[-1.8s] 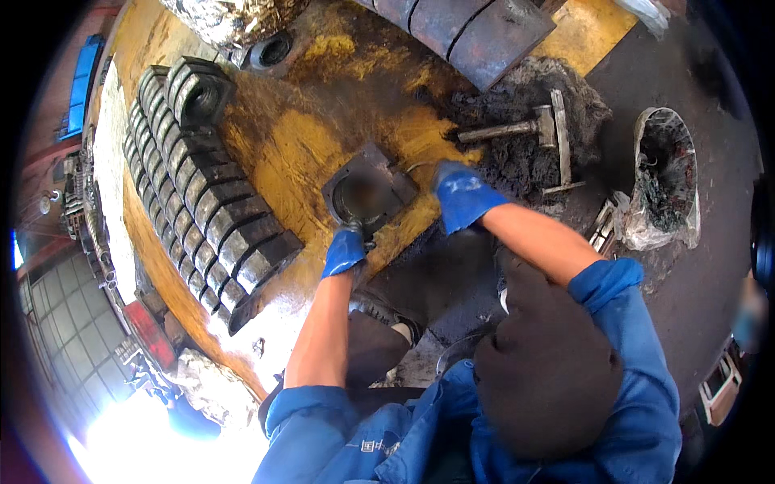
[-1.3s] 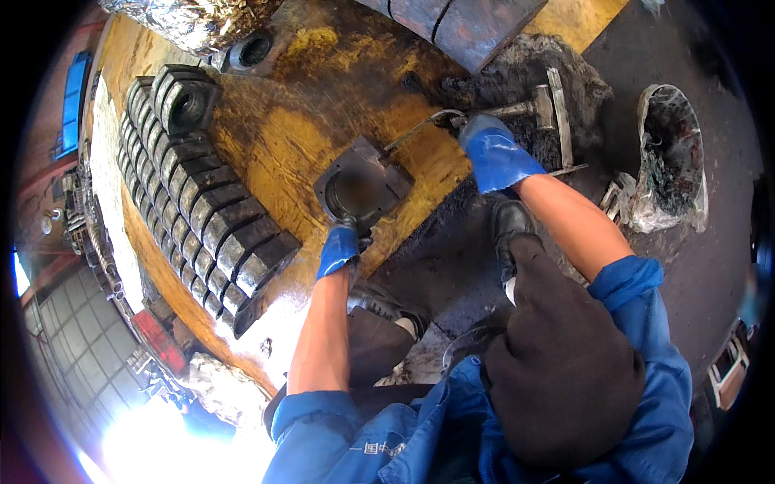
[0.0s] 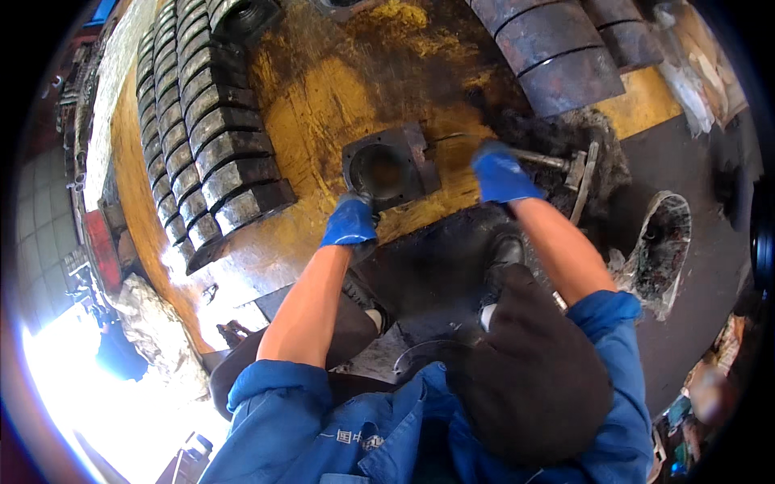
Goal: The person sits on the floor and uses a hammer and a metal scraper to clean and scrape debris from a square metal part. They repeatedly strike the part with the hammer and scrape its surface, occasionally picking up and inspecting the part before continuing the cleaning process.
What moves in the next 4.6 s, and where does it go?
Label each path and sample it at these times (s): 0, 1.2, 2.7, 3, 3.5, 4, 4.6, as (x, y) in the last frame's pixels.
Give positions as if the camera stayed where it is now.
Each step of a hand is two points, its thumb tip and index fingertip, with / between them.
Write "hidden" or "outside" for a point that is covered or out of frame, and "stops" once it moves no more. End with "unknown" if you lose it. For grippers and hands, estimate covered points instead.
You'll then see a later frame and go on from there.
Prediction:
square metal bearing housing: (387, 168) (388, 175) (397, 166) (392, 170) (390, 168) (396, 162) (397, 184)
thin bent metal rod: (458, 136) (439, 145) (464, 134) (450, 139) (495, 138) (630, 204) (611, 215)
left hand: (373, 196)/(369, 207) (371, 195)/(368, 203) (380, 209)/(373, 203) (375, 196)/(368, 204) (375, 209)/(373, 203) (366, 207)/(367, 191) (318, 179)/(322, 180)
right hand: (456, 181)/(458, 175) (473, 173)/(472, 168) (492, 163)/(492, 168) (472, 173)/(471, 176) (537, 173)/(540, 170) (611, 210)/(605, 207) (545, 219)/(548, 202)

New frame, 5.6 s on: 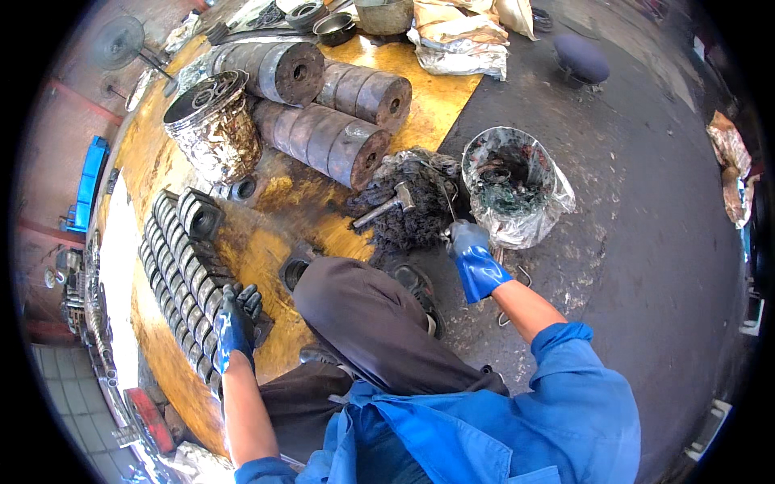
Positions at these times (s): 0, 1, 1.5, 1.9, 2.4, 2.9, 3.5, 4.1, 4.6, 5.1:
flat metal scraper: (451, 208) (459, 232) (473, 240) (477, 228) (401, 226) (425, 193) (403, 169) (356, 252) (349, 257) (348, 248)
left hand: (227, 289)/(241, 284) (182, 245)/(199, 234) (171, 245)/(190, 232) (170, 246)/(191, 232) (168, 248)/(188, 235) (166, 255)/(185, 240) (167, 250)/(189, 236) (162, 239)/(185, 231) stops
right hand: (452, 240)/(454, 233) (463, 243)/(469, 239) (490, 249)/(495, 253) (491, 237)/(493, 234) (423, 221)/(420, 218) (442, 183)/(444, 182) (403, 164)/(409, 162) (374, 253)/(373, 254) (364, 252)/(361, 254) (366, 254)/(357, 251)

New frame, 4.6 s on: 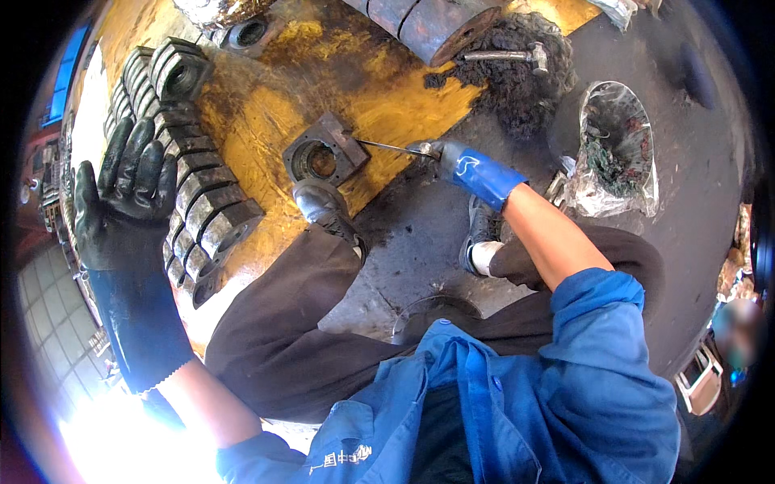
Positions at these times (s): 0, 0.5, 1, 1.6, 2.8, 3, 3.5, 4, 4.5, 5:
flat metal scraper: (391, 148) (396, 137) (380, 138) (367, 138) (356, 131) (364, 126) (343, 117) (362, 123) (358, 116) (353, 126)
long steel bolt: (424, 146) (429, 140) (412, 134) (391, 130) (365, 124) (367, 119) (335, 99) (361, 104) (348, 93) (338, 123)
right hand: (415, 148)/(407, 147) (420, 154)/(407, 145) (404, 151)/(394, 144) (393, 152)/(382, 142) (379, 129)/(369, 124) (377, 122)/(372, 121) (352, 110)/(362, 108) (364, 119)/(366, 115) (358, 110)/(364, 108) (362, 117)/(365, 113)

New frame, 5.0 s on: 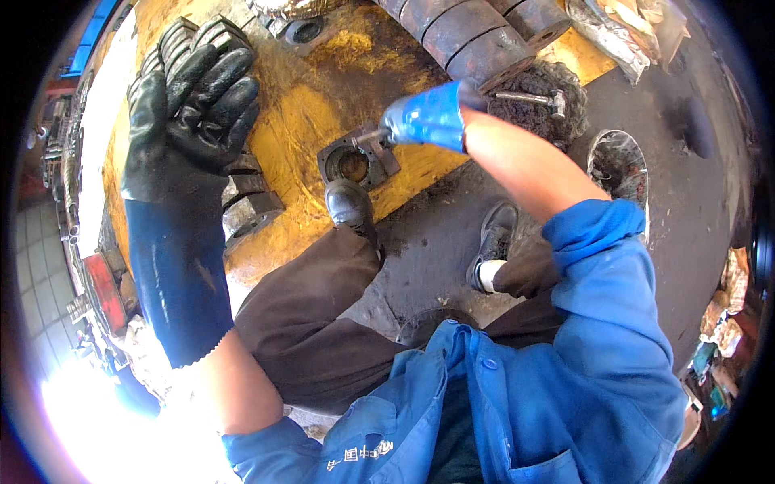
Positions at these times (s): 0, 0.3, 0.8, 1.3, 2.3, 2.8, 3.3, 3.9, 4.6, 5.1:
flat metal scraper: (387, 140) (375, 137) (370, 126) (367, 130) (389, 142) (408, 165) (404, 155) (397, 133) (535, 33) (633, 221)
long steel bolt: (374, 136) (360, 133) (356, 123) (352, 127) (375, 120) (424, 200) (420, 193) (414, 170) (550, 61) (647, 271)
left hand: (136, 75)/(208, 61) (133, 92)/(200, 77) (137, 87)/(201, 71) (119, 110)/(187, 74) (148, 88)/(215, 69) (137, 107)/(203, 78) (144, 102)/(210, 71) (149, 96)/(206, 71) (205, 63)/(250, 49) (215, 73)/(248, 67)
right hand: (398, 133)/(399, 130) (382, 134)/(385, 133) (385, 123)/(384, 126) (384, 122)/(381, 122) (395, 137)/(401, 132) (437, 175)/(420, 165) (429, 170)/(415, 159) (418, 147)/(407, 141) (558, 47)/(551, 30) (647, 251)/(634, 246)

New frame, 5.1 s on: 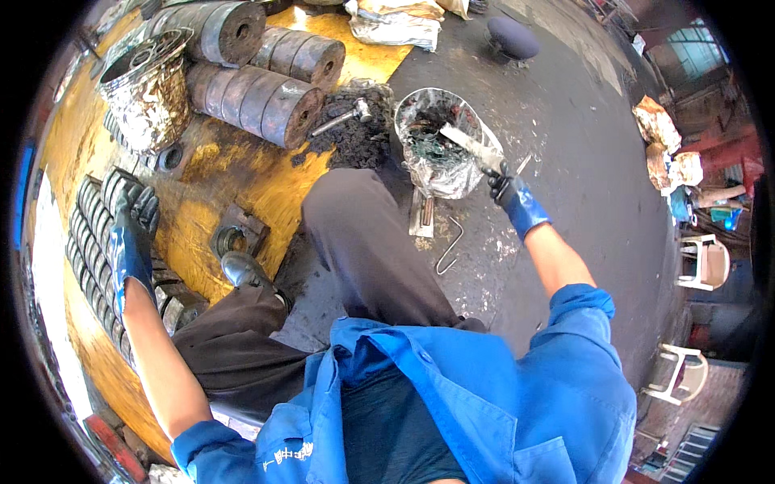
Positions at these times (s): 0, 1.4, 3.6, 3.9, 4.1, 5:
flat metal scraper: (471, 145) (424, 180) (393, 166) (411, 156) (395, 176) (344, 67)
long steel bolt: (517, 172) (438, 205) hidden hidden hidden (438, 83)
left hand: (125, 193)/(142, 187) (136, 187)/(155, 180) (125, 192)/(147, 185) (127, 183)/(149, 180) (122, 189)/(143, 183) (190, 249)/(203, 246)
right hand: (502, 157)/(489, 163) (442, 187)/(442, 184) (409, 161)/(415, 158) (430, 152)/(434, 150) (412, 177)/(412, 170) (400, 79)/(389, 81)

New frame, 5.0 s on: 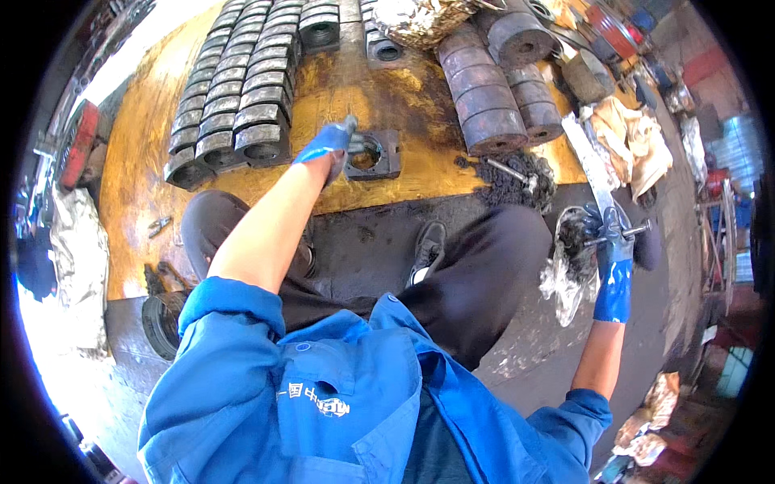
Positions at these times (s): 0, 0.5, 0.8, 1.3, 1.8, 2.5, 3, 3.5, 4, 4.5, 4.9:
square metal bearing housing: (372, 155) (371, 161) (371, 159) (375, 158) (373, 159) (374, 160) (380, 163) (385, 170) (364, 163) (363, 164) (378, 163)
flat metal scraper: (589, 163) (388, 137) (376, 133) (381, 140) (385, 150) (375, 156) (381, 172) (520, 137) (569, 270) (550, 281) (604, 264)
long steel bolt: (620, 235) (424, 130) (381, 130) (383, 127) (391, 125) (401, 133) (422, 176) (574, 153) (591, 279) hidden hidden
left hand: (352, 118)/(359, 129) (354, 174)/(347, 180) (364, 184)/(357, 184) (360, 190)/(355, 186) (362, 188)/(356, 182) (360, 193)/(354, 181) (355, 197)/(354, 184) (345, 177)/(346, 183) (336, 173)/(343, 185) (336, 174)/(343, 185) (349, 174)/(353, 182)
right hand: (608, 209)/(597, 201) (416, 134)/(414, 131) (395, 128)/(391, 128) (389, 134)/(397, 132) (401, 151)/(407, 146) (390, 146)/(391, 154) (403, 176)/(399, 179) (546, 144)/(544, 155) (578, 270)/(571, 276) (540, 297)/(548, 288) (598, 275)/(599, 267)

